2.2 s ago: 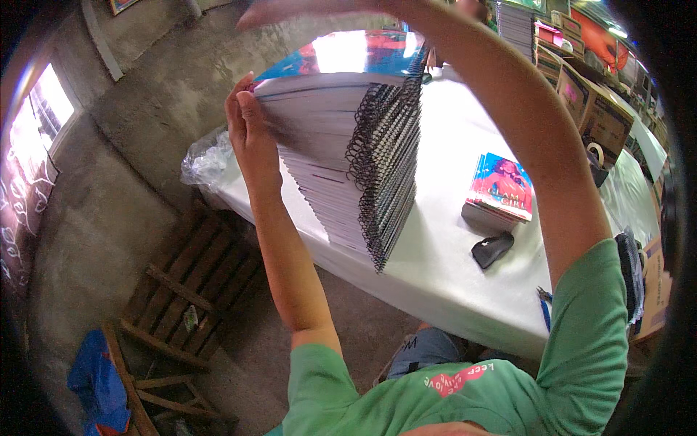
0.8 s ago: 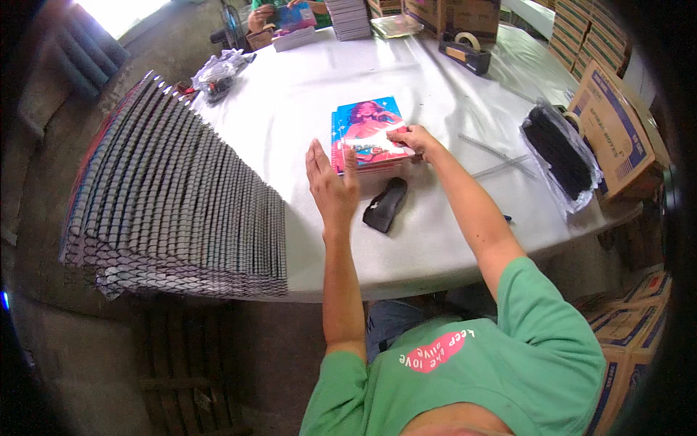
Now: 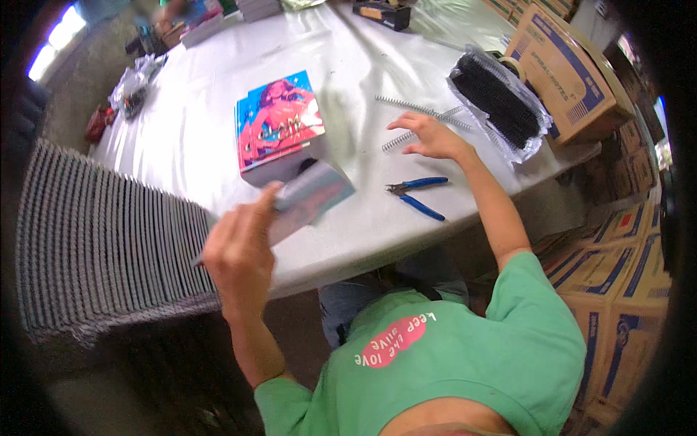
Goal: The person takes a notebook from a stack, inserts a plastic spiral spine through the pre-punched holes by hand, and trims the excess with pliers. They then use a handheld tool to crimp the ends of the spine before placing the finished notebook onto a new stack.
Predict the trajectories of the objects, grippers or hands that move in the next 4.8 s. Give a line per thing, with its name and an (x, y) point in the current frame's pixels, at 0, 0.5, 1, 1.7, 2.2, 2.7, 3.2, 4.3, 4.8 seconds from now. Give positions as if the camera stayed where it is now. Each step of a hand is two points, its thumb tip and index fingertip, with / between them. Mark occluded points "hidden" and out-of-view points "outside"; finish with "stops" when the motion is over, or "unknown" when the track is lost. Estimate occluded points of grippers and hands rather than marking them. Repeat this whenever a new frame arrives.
pink and blue Glam Girl notebook: (296, 207) (308, 246) (311, 250) (305, 252) (300, 251) (308, 248) (306, 248) (313, 243) (314, 240)
black spiral coil: (416, 132) (386, 96) (386, 247) (390, 205) (372, 210) (376, 212) hidden (385, 205) (377, 201)
left hand: (263, 215)/(265, 186) (321, 236)/(306, 214) (328, 235)/(314, 218) (355, 229)/(321, 239) (353, 225)/(320, 224) (360, 232)/(335, 231) (357, 226)/(327, 225) (331, 237)/(300, 237) (342, 229)/(305, 246)
right hand: (402, 147)/(386, 127) (395, 88)/(390, 75) (384, 250)/(366, 188) (379, 213)/(361, 200) (365, 216)/(351, 213) (369, 214)/(355, 214) (362, 235)/(353, 218) (370, 217)/(356, 202) (378, 219)/(364, 210)

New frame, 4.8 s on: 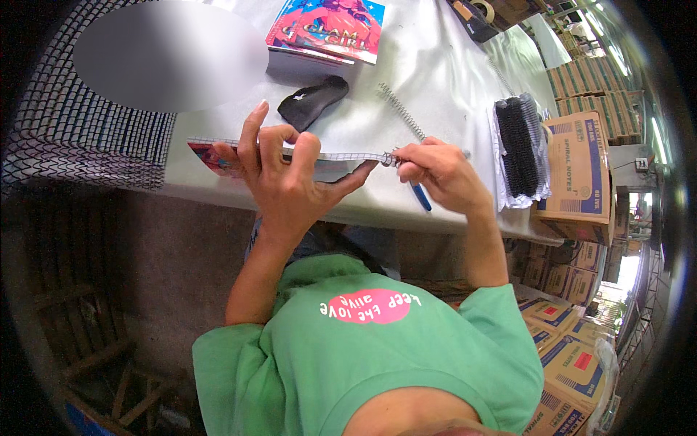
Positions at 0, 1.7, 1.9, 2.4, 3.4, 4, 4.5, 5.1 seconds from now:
pink and blue Glam Girl notebook: (292, 160) (279, 159) (288, 161) (299, 156) (308, 162) (309, 164) (321, 98) (333, 98)
black spiral coil: (419, 158) (402, 184) (387, 178) (381, 149) (353, 155) (318, 153) (327, 90) (345, 92)
black rubber pad tool: (313, 102) (354, 138) (356, 131) (367, 111) (261, 126) (278, 83) (309, 94) (309, 94)
blue-handled pliers: (419, 193) (419, 193) (419, 193) (419, 193) (419, 193) (419, 193) (424, 174) (406, 210)
left hand: (358, 162)/(313, 155) (355, 178)/(305, 137) (363, 177)/(307, 118) (314, 154)/(254, 132) (294, 148)/(221, 113) (259, 128)/(225, 116) (283, 134)/(261, 113) (320, 145)/(319, 126)
right hand: (401, 175)/(393, 158) (377, 150)/(361, 147) (382, 147)/(367, 140) (363, 126)/(351, 115) (297, 112)/(271, 99) (311, 96)/(289, 75) (413, 187)/(425, 161) (367, 226)/(361, 181)

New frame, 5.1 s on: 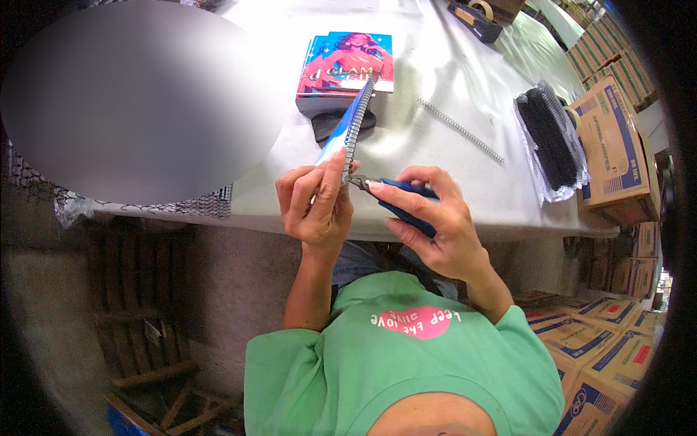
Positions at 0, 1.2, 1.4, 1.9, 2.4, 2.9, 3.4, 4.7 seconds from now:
pink and blue Glam Girl notebook: (348, 129) (151, 75) hidden (59, 65) hidden hidden hidden hidden
pink and blue Glam Girl notebook: (353, 63) (353, 63) (353, 63) (353, 63) (353, 63) (375, 52) (351, 109) (329, 192)
black spiral coil: (357, 122) (60, 76) (74, 61) (90, 46) hidden hidden hidden hidden
black spiral coil: (462, 131) (462, 131) (462, 131) (462, 131) (462, 131) (462, 131) (462, 131) (440, 164)
blue-handled pliers: (401, 198) (448, 181) stops
right hand: (394, 227)/(380, 189) outside unknown

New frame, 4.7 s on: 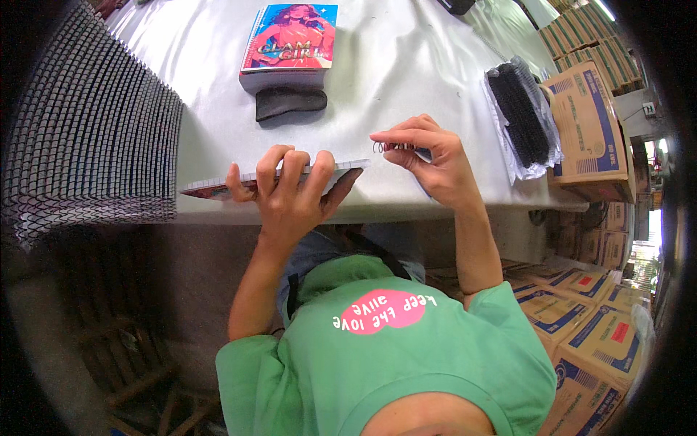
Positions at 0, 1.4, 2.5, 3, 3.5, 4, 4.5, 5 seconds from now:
pink and blue Glam Girl notebook: (278, 181) (288, 189) (278, 176) (279, 177) (277, 171) (275, 172) (295, 167) (278, 170)
black spiral coil: (405, 147) (417, 163) (370, 163) (391, 184) (384, 174) (381, 174) (360, 150) (313, 165)
black rubber pad tool: (291, 104) (291, 104) (291, 104) (309, 94) (344, 146) (347, 132) (373, 124) (347, 164)
left hand: (350, 173)/(328, 161) (339, 192)/(340, 183) (347, 179)/(317, 158) (348, 180)/(308, 166) (348, 174)/(299, 150) (344, 173)/(275, 134) (314, 170)/(250, 164) (306, 167)/(246, 156)
right hand: (388, 157)/(376, 135) (393, 190)/(375, 179) (377, 151)/(339, 136) (333, 96)/(318, 81) (368, 144)/(358, 136) (362, 139)/(348, 134) (336, 134)/(317, 124) (319, 132)/(294, 132)

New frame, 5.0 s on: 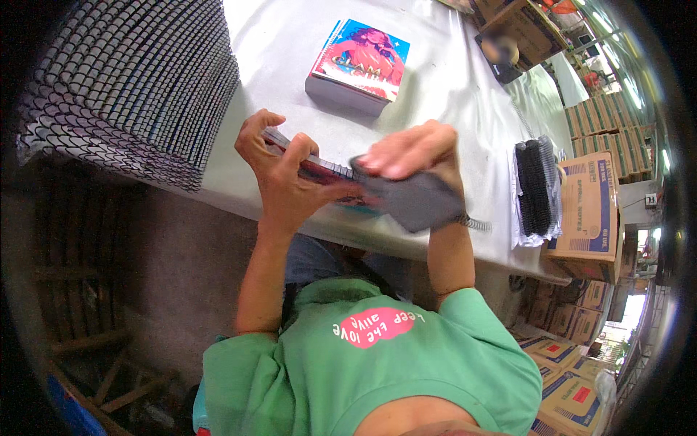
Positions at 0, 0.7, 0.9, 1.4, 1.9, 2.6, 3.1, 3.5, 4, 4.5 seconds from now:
pink and blue Glam Girl notebook: (332, 180) (313, 175) (347, 189) (351, 196) (352, 167) (396, 129) (406, 141) (404, 147) (388, 123) (394, 113)
black spiral coil: (381, 187) (397, 201) (381, 183) (369, 187) (361, 139) (403, 119) (413, 140) (418, 139) (404, 118) (415, 58)
black rubber pad tool: (409, 196) (344, 196) (374, 152) (291, 172) (443, 137) stops
blue-handled pliers: (449, 212) (449, 212) (449, 212) (449, 212) (449, 212) (428, 201) (420, 207) (424, 204) (403, 226) (438, 211)
left hand: (359, 185)/(308, 156) (322, 160)/(258, 123) (324, 171)/(258, 120) (326, 171)/(270, 124) (301, 144)/(291, 144) (356, 158)/(361, 129) (370, 159)/(361, 132) (369, 160)/(365, 138) (356, 158)/(350, 137) (256, 118)/(274, 82)
right hand: (383, 159)/(367, 151) (361, 159)/(339, 145) (353, 148)/(332, 130) (326, 148)/(300, 133) (439, 209)/(457, 184) (404, 233)/(429, 170) (403, 237)/(422, 180) (402, 235)/(428, 175) (413, 251)/(379, 210) (441, 178)/(461, 134)

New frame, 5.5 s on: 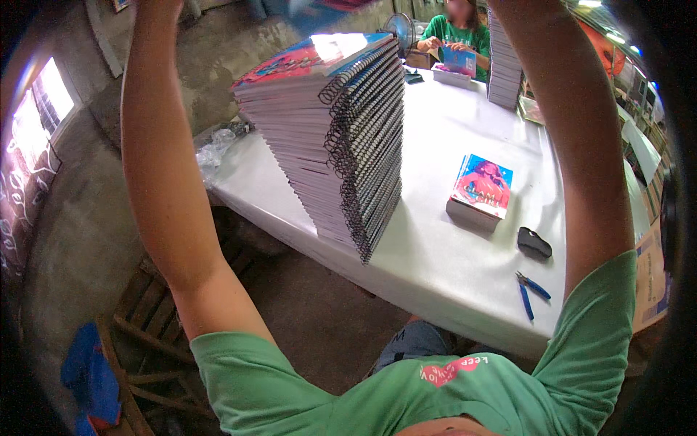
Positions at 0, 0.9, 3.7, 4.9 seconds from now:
pink and blue Glam Girl notebook: (321, 11) (302, 52) hidden hidden
pink and blue Glam Girl notebook: (484, 185) (484, 185) (474, 267) (473, 260)
bunch of black spiral coils: hidden hidden (606, 272) (567, 229)
right hand: outside (359, 7)/(364, 16) (598, 269)/(613, 261) (561, 261)/(567, 239)

